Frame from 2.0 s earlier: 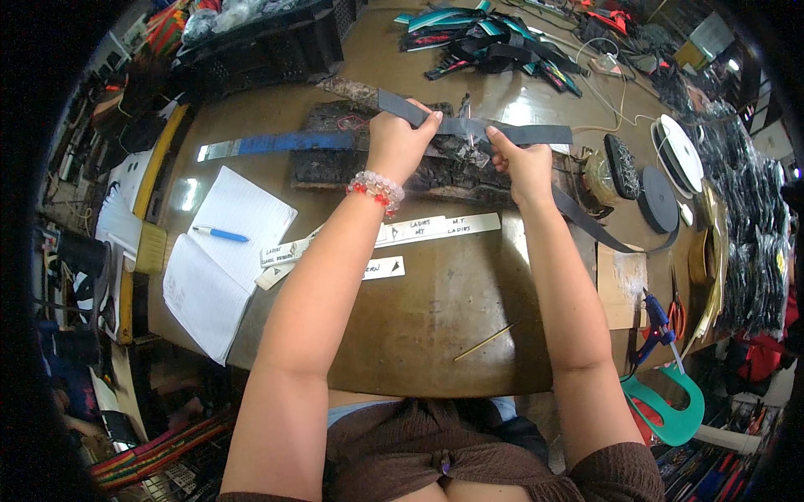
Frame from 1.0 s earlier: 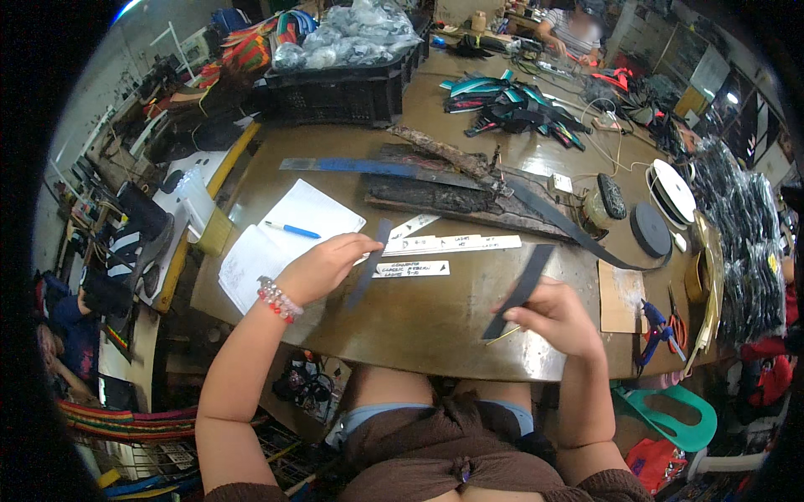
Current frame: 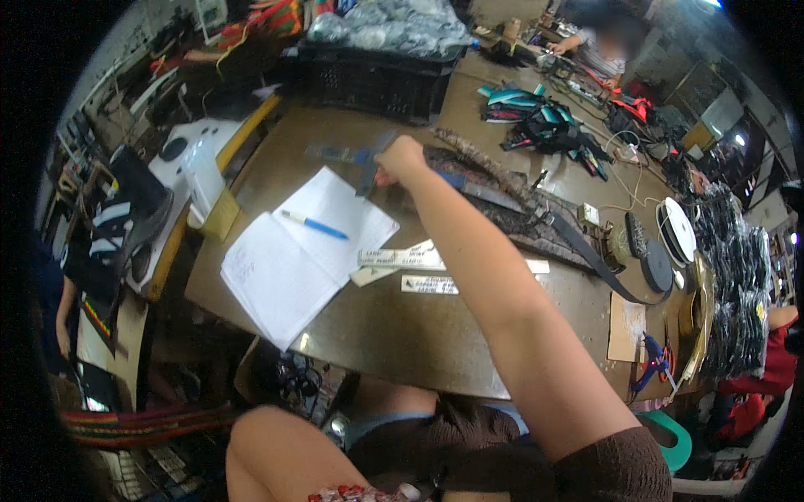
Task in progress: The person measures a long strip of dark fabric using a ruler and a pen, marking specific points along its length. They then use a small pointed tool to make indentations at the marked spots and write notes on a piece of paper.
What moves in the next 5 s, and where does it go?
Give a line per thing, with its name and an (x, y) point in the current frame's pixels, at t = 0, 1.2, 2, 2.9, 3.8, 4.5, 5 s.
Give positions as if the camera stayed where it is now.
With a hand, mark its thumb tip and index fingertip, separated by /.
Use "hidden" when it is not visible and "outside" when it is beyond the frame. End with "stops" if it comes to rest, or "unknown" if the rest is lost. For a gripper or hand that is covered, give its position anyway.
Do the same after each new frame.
long gray webbing from a roll: (585, 254) (550, 316) (517, 329) (494, 322) (502, 325) stops
white template marked Ladies Under Classic: hidden hidden hidden hidden (408, 250) (455, 329) (439, 335)
short white labeled template: (437, 285) (437, 285) (437, 285) (437, 285) (339, 243) stops
thin gold marking pen: (528, 357) (528, 357) (504, 338) (536, 320) (537, 320) (538, 320) (512, 324)
right hand: (374, 158)/(378, 166) (497, 320)/(492, 314) (505, 347)/(510, 337) (532, 339)/(526, 318) (531, 338)/(526, 319) (531, 337)/(526, 320) (490, 338)/(492, 313)

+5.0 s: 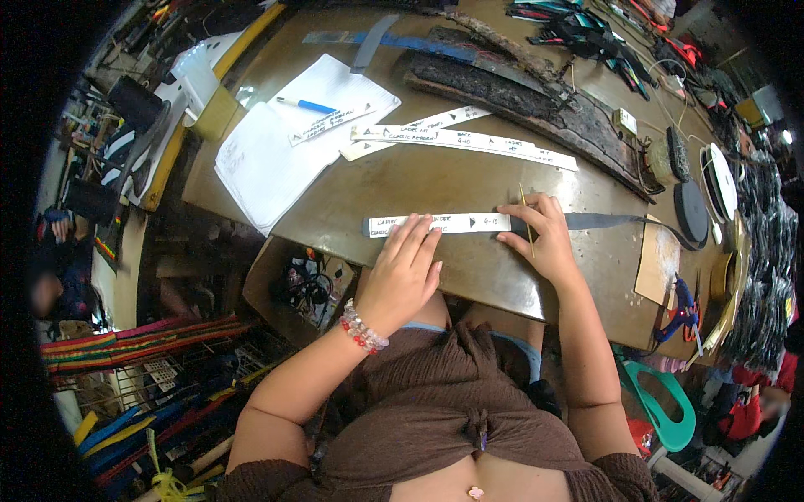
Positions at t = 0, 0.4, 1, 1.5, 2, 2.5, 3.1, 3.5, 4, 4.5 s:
thin gold marking pen: (526, 220) (526, 229) (525, 231) (529, 234) (521, 218) (423, 204) (413, 206) (454, 195) (404, 225) (488, 204)
left hand: (436, 265)/(437, 230) (428, 264)/(431, 230) (410, 278)/(399, 236) (413, 278)/(403, 237) (417, 274)/(406, 234) (420, 271)/(407, 236) (420, 273)/(407, 239) (421, 272)/(408, 234) (421, 275)/(405, 242) (417, 258)/(454, 222)
right hand: (501, 237)/(505, 207) (502, 237)/(504, 212) (501, 239)/(501, 213) (502, 236)/(502, 211) (491, 211)/(479, 199) (413, 218)/(417, 210) (403, 225)/(399, 212) (436, 209)/(434, 201) (412, 228)/(404, 219) (478, 218)/(480, 213)

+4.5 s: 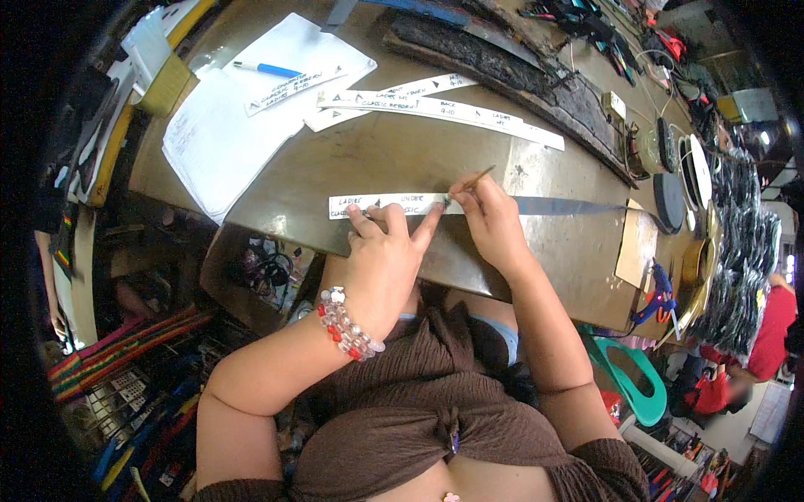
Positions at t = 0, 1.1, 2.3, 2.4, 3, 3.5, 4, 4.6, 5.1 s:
long gray webbing from a roll: (533, 206) (533, 206) (533, 206) (533, 206) (533, 206) (533, 206) (475, 192) (360, 192) (355, 193)
white template marked Ladies Under Classic: (404, 205) (404, 205) (404, 205) (404, 205) (410, 200) (529, 270) (508, 272) (456, 195) (441, 194)
thin gold marking pen: (472, 182) (480, 183) (498, 178) (499, 177) (542, 258) (599, 287) (539, 278) (487, 200) (468, 198)
left hand: (392, 242)/(434, 202) (421, 229)/(435, 206) (441, 229)/(466, 196) (441, 229)/(465, 196) (419, 216)/(440, 188) (514, 279)/(519, 262) (413, 198)/(402, 178) (301, 191)/(298, 183) (408, 256)/(403, 217)
right hand: (460, 197)/(463, 192) (486, 187)/(486, 182) (487, 195)/(487, 189) (488, 194)/(488, 188) (531, 210)/(535, 203) (582, 257)/(579, 241) (524, 282)/(524, 259) (471, 214)/(469, 188) (449, 208)/(448, 185)

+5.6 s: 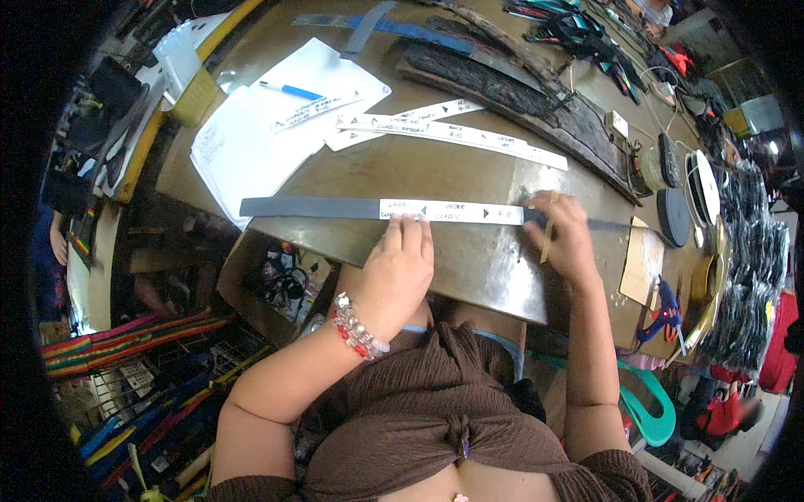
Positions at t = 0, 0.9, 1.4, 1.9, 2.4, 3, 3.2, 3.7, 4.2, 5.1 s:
white template marked Ladies Under Classic: (452, 212) (452, 212) (452, 212) (452, 212) (452, 212) (452, 212) (452, 212) (452, 212) (452, 212) (456, 184)
thin gold marking pen: (548, 232) (436, 189) (433, 184) (529, 176) (500, 192) (499, 194) (503, 192) (548, 196) (523, 200) (519, 253)
left hand: (413, 257)/(417, 219) (421, 256)/(421, 223) (422, 258)/(421, 225) (423, 244)/(447, 208) (426, 239)/(468, 211) (427, 237)/(468, 212) (431, 236)/(466, 213) (474, 239)/(493, 217) (470, 236)/(494, 216) (430, 189)/(427, 176)
right hand: (536, 218)/(536, 195) (436, 210)/(434, 199) (433, 207)/(431, 197) (500, 190)/(506, 177) (488, 209)/(487, 201) (485, 210)/(485, 202) (497, 204)/(499, 196) (524, 208)/(528, 200) (513, 211)/(514, 200) (524, 261)/(518, 247)

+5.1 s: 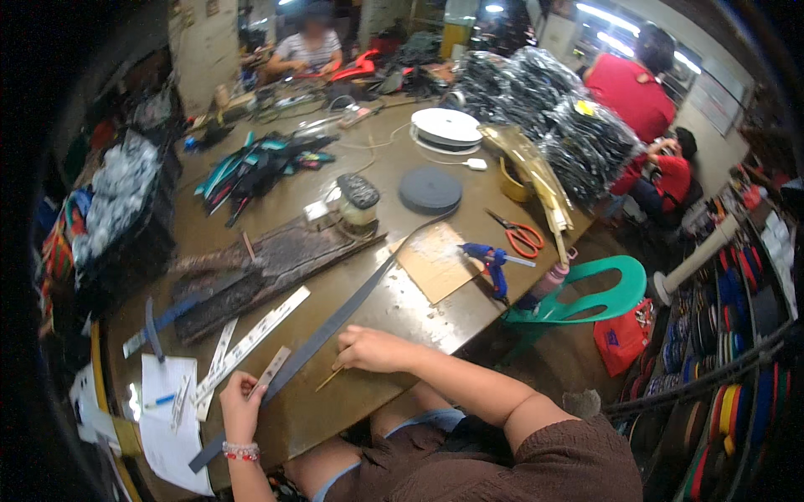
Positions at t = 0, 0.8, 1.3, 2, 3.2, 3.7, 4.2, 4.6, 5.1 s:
long gray webbing from a roll: (314, 343) (309, 344) (257, 242) (282, 239) (361, 246) stops
gray webbing piece: hidden hidden hidden hidden (205, 281) (211, 267) (213, 265) (216, 267) (206, 346)
gray webbing piece: hidden hidden hidden hidden (299, 212) (299, 213) (304, 215) (306, 220) (341, 284)
left hand: (264, 391)/(255, 387) (288, 350)/(278, 350) (241, 245)/(236, 261) (247, 249)/(241, 260) (224, 265)/(228, 260) (231, 257)/(229, 259) (233, 257)/(231, 260) (230, 260)/(229, 263) (214, 347)/(204, 330)
right hand: (349, 370)/(338, 367) (315, 338)/(313, 328) (257, 235)/(272, 237) (266, 244)/(279, 246) (281, 221)/(283, 218) (282, 221)/(290, 223) (285, 231)/(293, 232) (293, 234)/(310, 241) (327, 309)/(318, 307)

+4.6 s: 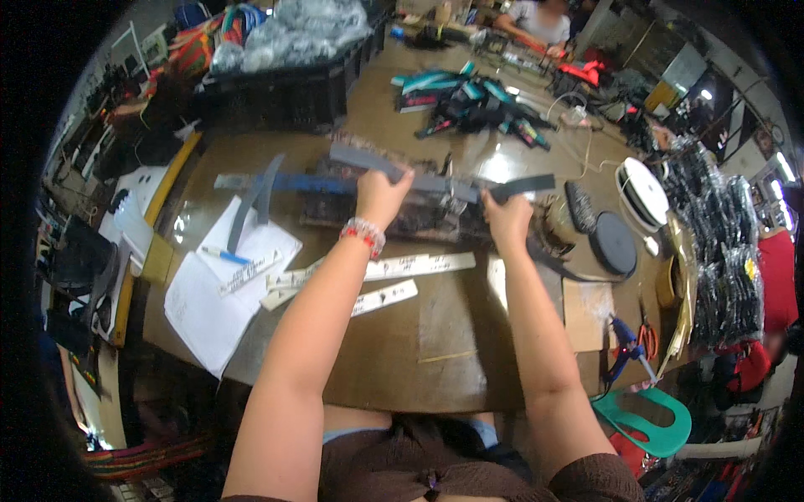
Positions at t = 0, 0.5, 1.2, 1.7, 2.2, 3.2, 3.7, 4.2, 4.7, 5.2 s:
short gray webbing strip: (265, 188) (265, 188) (265, 188) (277, 171) (295, 220) (449, 283) (557, 326) (633, 334) (633, 341) (633, 341)
short gray webbing strip: (265, 188) (265, 188) (265, 188) (277, 171) (295, 220) (449, 283) (557, 326) (633, 334) (633, 341) (633, 341)
gray webbing piece: (387, 168) (347, 262) (422, 337) (429, 326) (473, 345) (452, 370) (568, 336) (634, 334) stops
gray webbing piece: (505, 190) (559, 321) (443, 309) (444, 303) (479, 340) (452, 370) (568, 336) (634, 334) stops
left hand: (410, 173)/(402, 173) (358, 265)/(359, 240) (270, 217)/(254, 191) (283, 185)/(262, 184) (288, 212)/(300, 213) (384, 386)/(394, 372) (342, 353)/(342, 332) (351, 354)/(353, 347) (354, 357)/(357, 350) (410, 366)/(406, 353)
right hand: (484, 193)/(493, 210) (518, 317)/(509, 307) (442, 348)/(458, 344) (446, 349)/(456, 342) (459, 351)/(462, 338) (405, 397)/(406, 368) (564, 360)/(560, 346) (630, 342)/(633, 339) (644, 333)/(649, 339) (684, 367)/(689, 356)

